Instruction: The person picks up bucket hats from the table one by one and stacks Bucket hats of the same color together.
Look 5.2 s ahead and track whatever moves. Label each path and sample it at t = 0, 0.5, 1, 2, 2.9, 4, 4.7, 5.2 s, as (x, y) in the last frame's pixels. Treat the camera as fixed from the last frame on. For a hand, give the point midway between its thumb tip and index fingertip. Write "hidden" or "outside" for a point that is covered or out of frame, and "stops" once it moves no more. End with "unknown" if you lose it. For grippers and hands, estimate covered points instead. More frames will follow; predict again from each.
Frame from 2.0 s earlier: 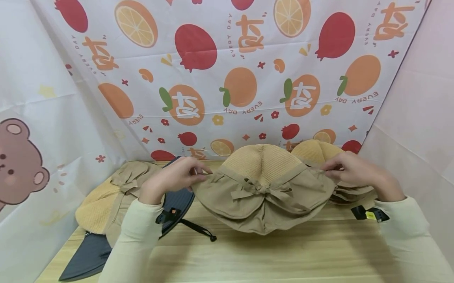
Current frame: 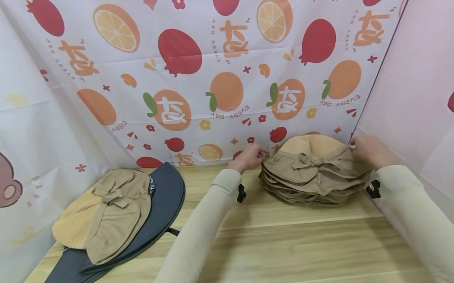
tan straw bucket hat with bow: (313, 164) (309, 164) (305, 167) (303, 167) (310, 165) stops
left hand: (255, 155) (255, 161) (236, 170) (160, 192) (56, 237) (66, 237) (72, 236) (64, 233)

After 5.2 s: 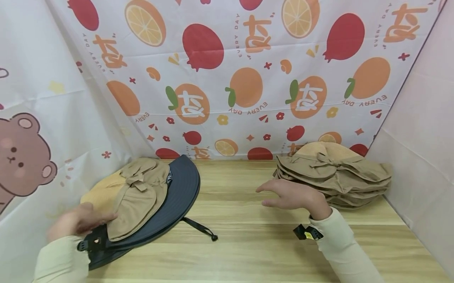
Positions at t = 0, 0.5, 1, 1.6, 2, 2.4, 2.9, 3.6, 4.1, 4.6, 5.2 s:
tan straw bucket hat with bow: (129, 195) (130, 185) (131, 174) (170, 170) (204, 178) (221, 184) (224, 183) (225, 180) (227, 185) (228, 191) (231, 194)
right hand: (247, 199) (248, 197) (251, 194) (257, 189) (261, 180) (259, 173) (265, 190) (269, 173) (271, 190) (273, 197) (277, 187)

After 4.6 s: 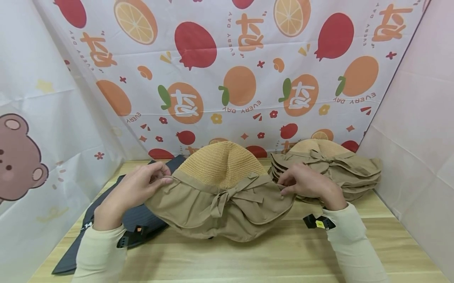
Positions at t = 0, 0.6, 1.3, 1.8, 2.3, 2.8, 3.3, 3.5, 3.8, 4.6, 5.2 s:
tan straw bucket hat with bow: (223, 190) (226, 192) (231, 190) (239, 189) (249, 183) (270, 171) (304, 158) (313, 155) (330, 150) (334, 156) (328, 160)
left hand: (158, 181) (161, 182) (157, 203) (163, 203) (172, 190) (195, 168) (234, 149) (243, 147) (258, 142) (268, 145) (270, 153)
right hand: (268, 194) (272, 185) (279, 179) (287, 177) (294, 167) (317, 153) (353, 139) (363, 136) (382, 132) (380, 141) (349, 139)

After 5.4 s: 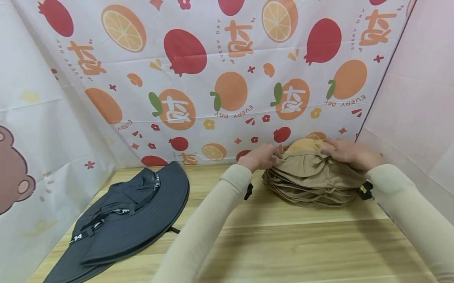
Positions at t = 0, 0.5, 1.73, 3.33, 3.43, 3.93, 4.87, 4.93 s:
dark blue-gray bucket hat: (134, 214) (134, 214) (134, 214) (141, 207) (141, 205) (147, 194) (194, 208) (198, 208)
left hand: (267, 161) (274, 169) (127, 196) (93, 224) (93, 221) (97, 207) (141, 207) (146, 204)
right hand: (312, 144) (301, 155) (249, 181) (228, 200) (228, 200) (229, 199) (241, 181) (244, 182)

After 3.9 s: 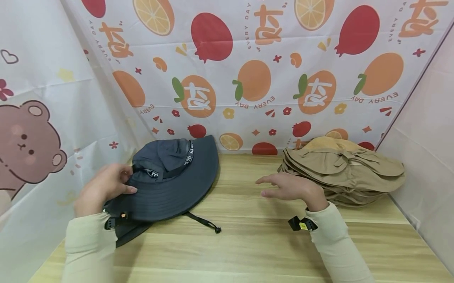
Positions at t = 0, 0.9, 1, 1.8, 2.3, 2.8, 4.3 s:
dark blue-gray bucket hat: (168, 178) (213, 195) (217, 196) (234, 200) (236, 201) stops
charcoal bucket hat with 14 band: (128, 230) (128, 230) (128, 230) (128, 230) (128, 230) (128, 230) (137, 199)
left hand: (121, 187) (161, 190) (166, 188) (187, 178) (191, 183) (193, 189) (92, 206)
right hand: (246, 190) (259, 173) (261, 174) (272, 188) (268, 197) (256, 203) (256, 203)

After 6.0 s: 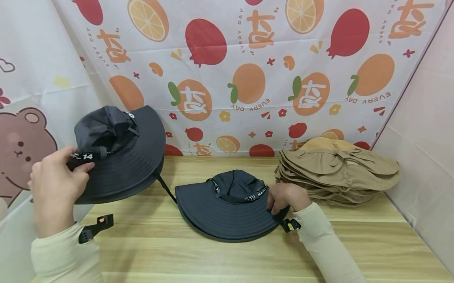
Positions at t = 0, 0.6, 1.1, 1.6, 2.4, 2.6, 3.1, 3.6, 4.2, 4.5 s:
dark blue-gray bucket hat: (233, 204) (232, 208) (231, 208) (233, 243) stops
charcoal bucket hat with 14 band: (119, 154) (122, 130) (156, 117) (216, 136) (232, 160) (232, 165) (231, 184) (231, 196) (232, 201) (232, 202)
left hand: (72, 160) (68, 148) (92, 144) (149, 158) (172, 169) (174, 171) (176, 174) (179, 181) (181, 185) (182, 185)
right hand: (260, 214) (266, 217) (262, 213) (262, 210) (282, 137) (283, 136) (274, 156) (274, 172) (272, 180) (272, 182)

